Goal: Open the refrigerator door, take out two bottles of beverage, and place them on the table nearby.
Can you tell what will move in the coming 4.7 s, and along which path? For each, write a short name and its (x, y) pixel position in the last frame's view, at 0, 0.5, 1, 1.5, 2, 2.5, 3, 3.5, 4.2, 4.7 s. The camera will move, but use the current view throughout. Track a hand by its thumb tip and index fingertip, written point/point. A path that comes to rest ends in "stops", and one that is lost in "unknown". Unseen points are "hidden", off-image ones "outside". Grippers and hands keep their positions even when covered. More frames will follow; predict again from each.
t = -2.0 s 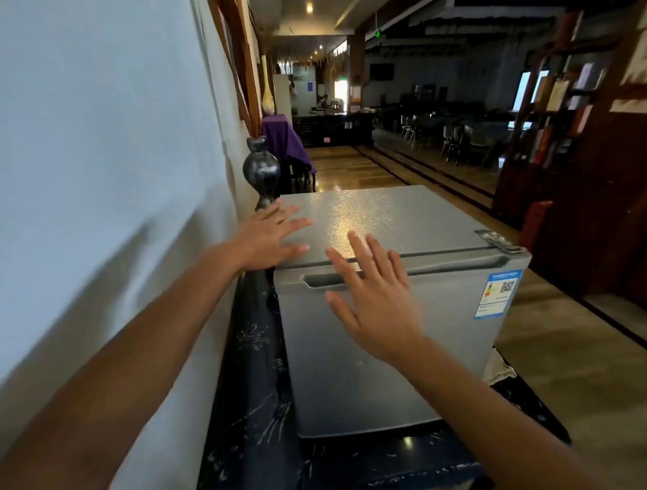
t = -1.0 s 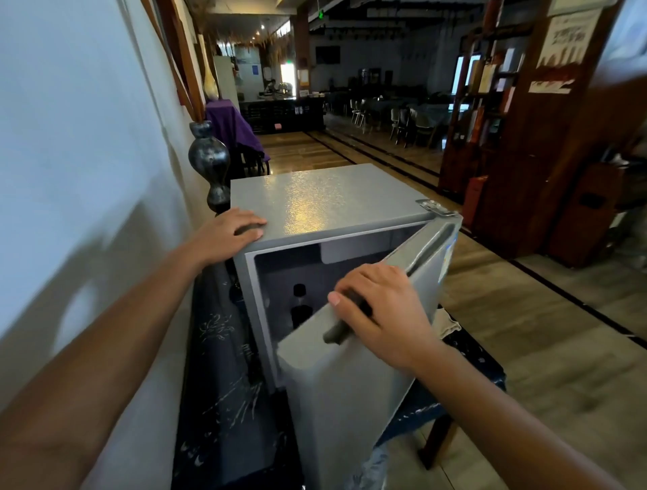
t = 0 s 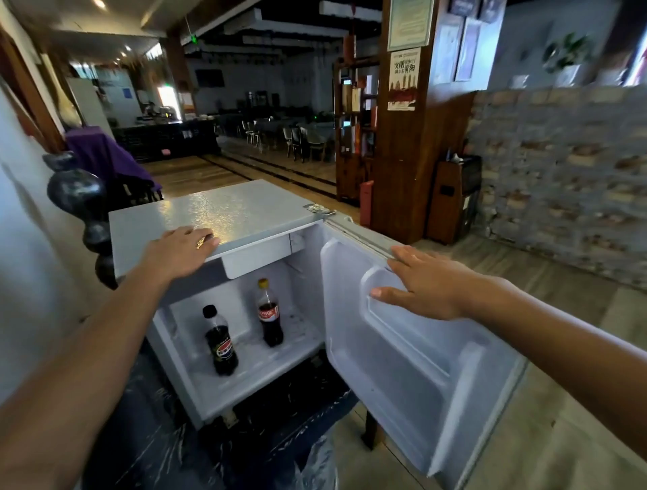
gray mini refrigerator door: (417, 349) (431, 317) (423, 291) (417, 279) (411, 347) stops
cola bottle with black cap: (219, 343) (219, 343) (219, 343) (219, 343) (219, 343) (219, 343) (219, 343) (217, 341) (202, 382) (129, 465)
cola bottle with yellow cap: (269, 314) (269, 314) (269, 314) (269, 314) (269, 314) (269, 314) (269, 314) (267, 314) (260, 333) (203, 402)
left hand: (217, 237)/(208, 231) (213, 244)/(207, 235) (207, 251)/(203, 240) (207, 251)/(201, 240) (207, 315)/(200, 309) (246, 374)/(218, 354) (232, 329)/(193, 318) (227, 330)/(199, 322) (212, 371)/(177, 357) (139, 448)/(93, 443)
right hand: (374, 290)/(386, 257) (418, 267)/(437, 236) (428, 239)/(440, 218) (426, 229)/(437, 211) (392, 299)/(395, 283) (302, 354)/(299, 327) (264, 310)/(276, 286) (260, 312)/(269, 292) (252, 333)/(254, 304) (191, 405)/(186, 370)

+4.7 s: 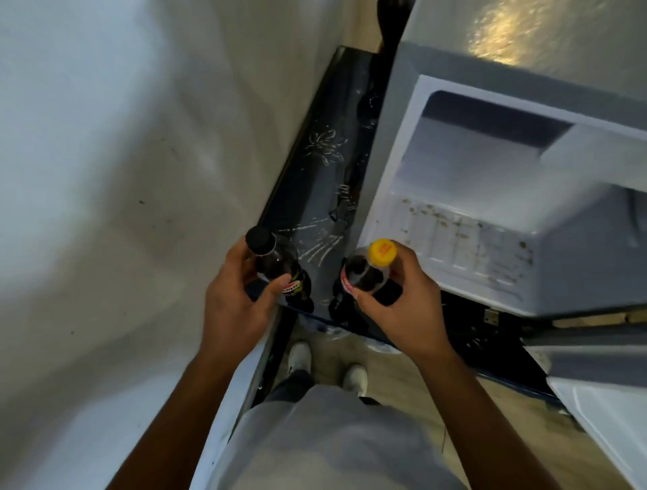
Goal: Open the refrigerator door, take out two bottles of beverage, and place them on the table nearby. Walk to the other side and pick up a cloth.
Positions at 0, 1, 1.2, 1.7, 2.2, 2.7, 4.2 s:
cola bottle with black cap: (279, 269) (271, 246) (272, 247) (275, 249) (275, 249) (275, 249) hidden
cola bottle with yellow cap: (364, 275) (317, 249) (316, 249) (316, 250) (316, 250) (316, 250) hidden
left hand: (288, 280)/(261, 238) (277, 247)/(259, 212) (277, 250)/(261, 214) (267, 262)/(253, 248) (335, 348)/(334, 353) (316, 407)/(305, 405) outside
right hand: (351, 290)/(375, 245) (306, 249)/(320, 218) (306, 250)/(320, 217) (342, 260)/(351, 241) (383, 378)/(389, 378) (358, 438)/(366, 444) outside

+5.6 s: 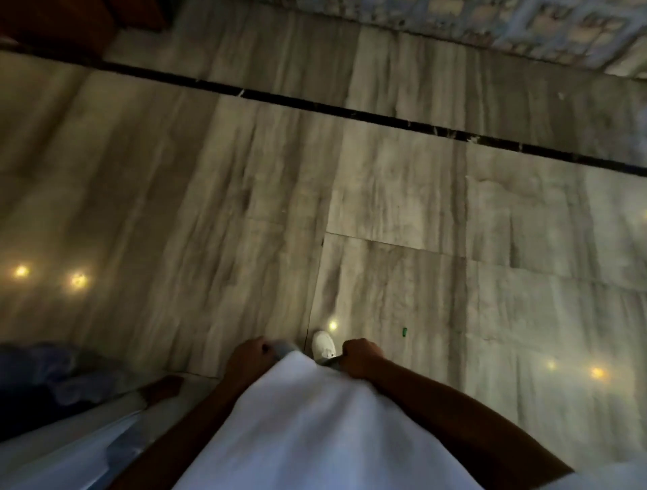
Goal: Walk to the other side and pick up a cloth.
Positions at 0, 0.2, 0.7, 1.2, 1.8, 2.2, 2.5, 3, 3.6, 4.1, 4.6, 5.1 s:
left hand: (274, 350)/(267, 357) (262, 317)/(260, 324) (208, 266)/(200, 269) (160, 229)/(154, 235) (107, 256)/(108, 269) (55, 287)/(45, 294) (15, 298)/(34, 306) (7, 329)/(29, 327) outside outside outside outside
right hand: (338, 361)/(347, 361) (328, 332)/(334, 333) (257, 223)/(266, 230) (203, 184)/(216, 186) (110, 206)/(117, 204) (8, 242)/(11, 248) outside outside outside outside outside outside

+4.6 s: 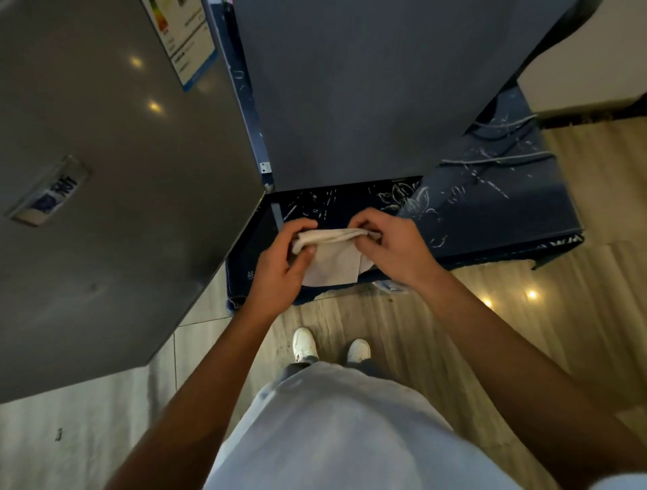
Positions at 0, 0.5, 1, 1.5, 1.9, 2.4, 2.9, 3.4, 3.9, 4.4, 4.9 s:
beige cloth: (332, 255) (337, 290) (318, 375) (216, 478) outside outside outside outside outside outside outside
left hand: (312, 247)/(315, 228) (328, 304)/(340, 286) (298, 419)/(311, 399) outside outside outside outside outside outside outside outside
right hand: (358, 239)/(350, 229) (381, 280)/(366, 273) (356, 378)/(333, 368) outside outside outside outside outside outside outside outside

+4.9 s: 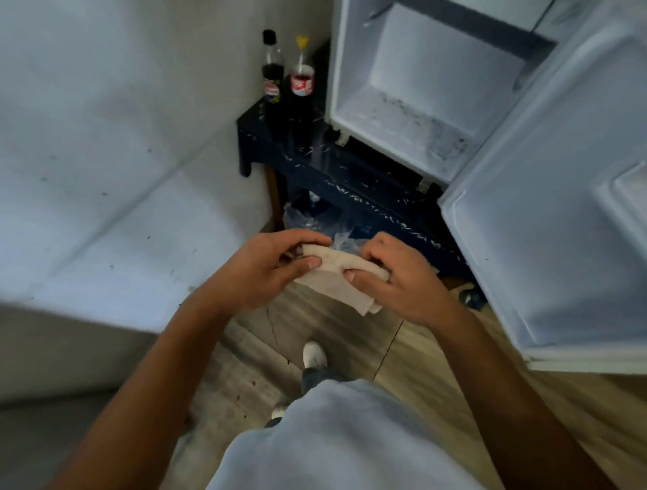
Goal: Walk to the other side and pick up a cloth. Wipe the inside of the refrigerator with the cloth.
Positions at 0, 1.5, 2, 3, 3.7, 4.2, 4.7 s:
beige cloth: (339, 275) (378, 61) (437, 107) (409, 132) (426, 135) (435, 151) (437, 135)
left hand: (317, 260)/(332, 240) (379, 10)/(384, 5) outside outside outside stops
right hand: (344, 272)/(363, 273) (397, 69)/(405, 50) (438, 109)/(447, 100) (393, 135)/(401, 140) (400, 128)/(415, 134) (413, 145)/(431, 153) (415, 128)/(428, 136)

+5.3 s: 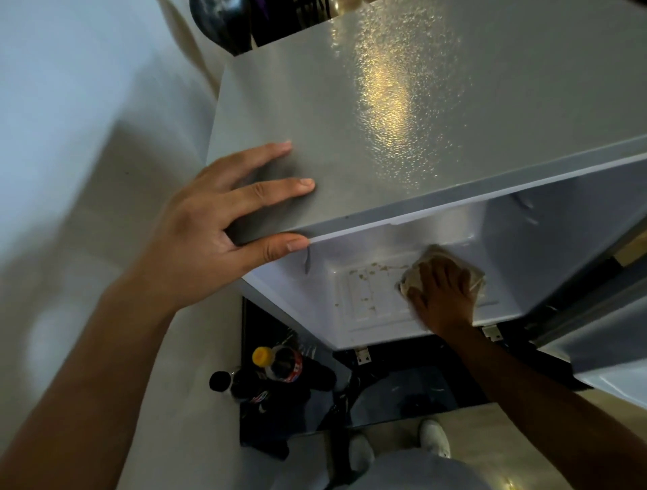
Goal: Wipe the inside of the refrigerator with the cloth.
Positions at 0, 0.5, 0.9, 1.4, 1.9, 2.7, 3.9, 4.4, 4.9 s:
beige cloth: (441, 279) (414, 306) (412, 281) (400, 311) (392, 286) (381, 308) (366, 309) (370, 324) (408, 316)
left hand: (302, 233)/(300, 176) (284, 238)/(281, 182) (284, 237)/(282, 182) (284, 240)/(284, 185) (285, 237)/(283, 185) (284, 236)/(281, 185) (283, 237)/(286, 185) stops
right hand: (416, 291)/(428, 272) (399, 331)/(392, 313) (392, 295)/(394, 276) (386, 334)/(376, 317) (373, 303)/(374, 282) (364, 327)/(361, 310) (341, 320)/(345, 303) (352, 341)/(350, 326) (404, 316)/(399, 305)

